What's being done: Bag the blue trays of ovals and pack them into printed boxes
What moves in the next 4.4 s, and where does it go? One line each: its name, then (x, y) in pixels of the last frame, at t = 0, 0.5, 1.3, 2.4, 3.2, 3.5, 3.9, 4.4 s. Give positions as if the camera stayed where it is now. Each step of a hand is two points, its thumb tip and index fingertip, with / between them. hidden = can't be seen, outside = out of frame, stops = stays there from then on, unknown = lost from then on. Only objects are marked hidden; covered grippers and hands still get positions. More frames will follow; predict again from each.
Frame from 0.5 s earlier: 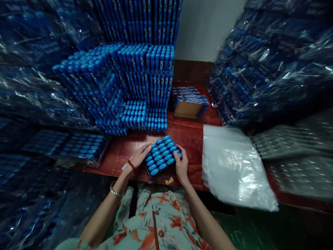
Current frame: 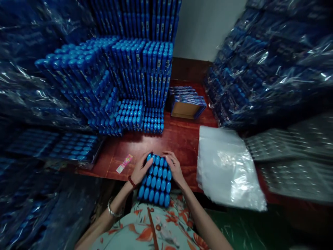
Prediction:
block of blue ovals: (156, 181) (156, 180) (164, 169) (159, 187) stops
printed blue cardboard box: (156, 183) (160, 182) (174, 181) (162, 188) stops
clear plastic bag: (228, 167) (228, 167) (220, 163) (188, 156) (166, 133) (166, 142) (160, 141) (163, 143)
left hand: (151, 158)/(152, 151) (150, 163)/(145, 149) (171, 181)/(173, 158) (172, 143)/(174, 142) (148, 148)/(149, 151) (145, 155)/(145, 159) (145, 161)/(143, 164) (146, 158)/(145, 158)
right hand: (166, 157)/(161, 157) (180, 161)/(178, 156) (221, 160)/(223, 164) (197, 146)/(196, 147) (173, 151)/(171, 153) (175, 157)/(172, 157) (173, 161)/(172, 159) (175, 160)/(174, 160)

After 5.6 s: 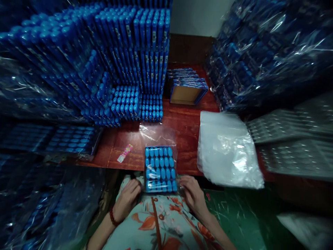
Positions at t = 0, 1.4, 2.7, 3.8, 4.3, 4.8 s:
block of blue ovals: (160, 169) (155, 124) (145, 119) (154, 124) (157, 129) (139, 149)
printed blue cardboard box: (160, 172) (145, 144) (115, 144) (146, 143) (144, 150) (106, 178)
clear plastic bag: (160, 158) (158, 119) (152, 120) (159, 129) (161, 135) (148, 147)
left hand: (138, 190)/(143, 193) (132, 89)/(136, 90) (117, 90)/(124, 94) (143, 145)/(150, 148) (136, 133)/(141, 135) (121, 127)/(134, 139)
right hand: (184, 186)/(179, 186) (187, 83)/(190, 86) (165, 141)/(149, 125) (177, 116)/(177, 121) (175, 122)/(178, 121) (165, 133)/(164, 138)

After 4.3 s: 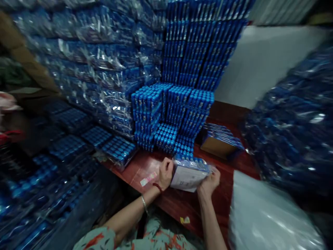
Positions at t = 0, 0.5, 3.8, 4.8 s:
block of blue ovals: (190, 166) (175, 176) hidden hidden
printed blue cardboard box: (188, 176) (175, 182) hidden hidden
clear plastic bag: (190, 174) (177, 180) hidden hidden
printed blue cardboard box: hidden hidden (219, 144) (217, 168)
left hand: (170, 162)/(173, 166) (163, 153)/(167, 166) (171, 193)/(184, 190) (161, 107)/(132, 96)
right hand: (206, 167)/(208, 168) (196, 173)/(192, 178) (223, 144)/(216, 137) (217, 155)/(213, 153)

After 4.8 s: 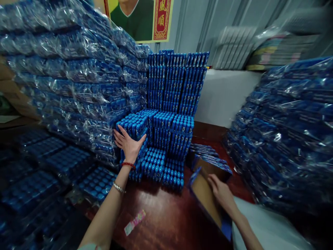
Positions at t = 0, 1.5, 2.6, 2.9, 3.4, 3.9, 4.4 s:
block of blue ovals: (132, 126) (197, 225) (179, 238) (183, 238) (184, 240) (182, 246) (182, 246)
printed blue cardboard box: (209, 198) (194, 243) (184, 241) (191, 239) (193, 245) outside outside
clear plastic bag: (271, 226) (271, 226) (271, 226) (271, 226) outside (236, 240) (219, 223)
left hand: (146, 135)/(117, 126) (175, 241)/(177, 191) outside/(189, 228) (196, 242)/(193, 214) (194, 237)/(189, 211) (233, 237)/(238, 226) (202, 196)/(207, 193)
right hand: (208, 182)/(204, 179) outside/(224, 245) (190, 211)/(186, 200) (230, 242)/(223, 231) outside (251, 228)/(254, 240) (220, 208)/(221, 219)

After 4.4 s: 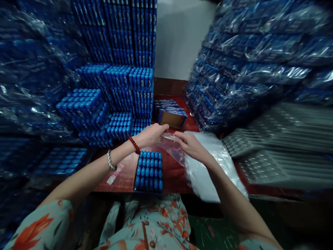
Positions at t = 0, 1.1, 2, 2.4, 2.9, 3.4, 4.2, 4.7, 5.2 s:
block of blue ovals: (149, 171) (149, 171) (149, 171) (149, 171) (149, 171) (149, 171) (149, 171) (149, 171) (147, 179)
clear plastic bag: (172, 147) (146, 130) (149, 134) (151, 142) (147, 147) (150, 147) (146, 148) (144, 159) (148, 177)
left hand: (161, 136)/(165, 133) (145, 149)/(146, 151) (133, 150)/(136, 152) (138, 157)/(141, 156) (134, 166)/(135, 168) (132, 171)/(134, 171) (132, 171)/(134, 174) (128, 187)/(133, 186) (126, 218)/(128, 226)
right hand: (172, 138)/(173, 145) (148, 154)/(147, 141) (169, 141)/(170, 139) (161, 156)/(159, 162) (159, 160)/(160, 160) (161, 170)/(163, 165) (162, 174)/(163, 171) (169, 182)/(165, 183) (166, 210)/(169, 218)

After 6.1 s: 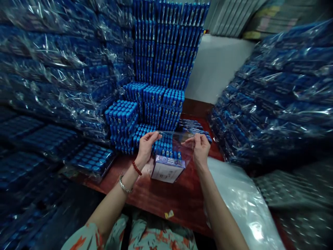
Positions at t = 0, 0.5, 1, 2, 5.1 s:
block of blue ovals: (170, 160) (167, 156) (169, 157) (169, 156) (81, 149)
printed blue cardboard box: (168, 170) (166, 168) (165, 168) (168, 166) (87, 158)
clear plastic bag: (171, 154) (170, 153) (171, 155) (172, 161) (87, 154)
left hand: (158, 133)/(158, 135) (160, 129)/(162, 131) (155, 129)/(159, 134) (158, 167)/(164, 170) (81, 152)/(64, 155)
right hand: (196, 134)/(194, 139) (167, 135)/(162, 130) unknown

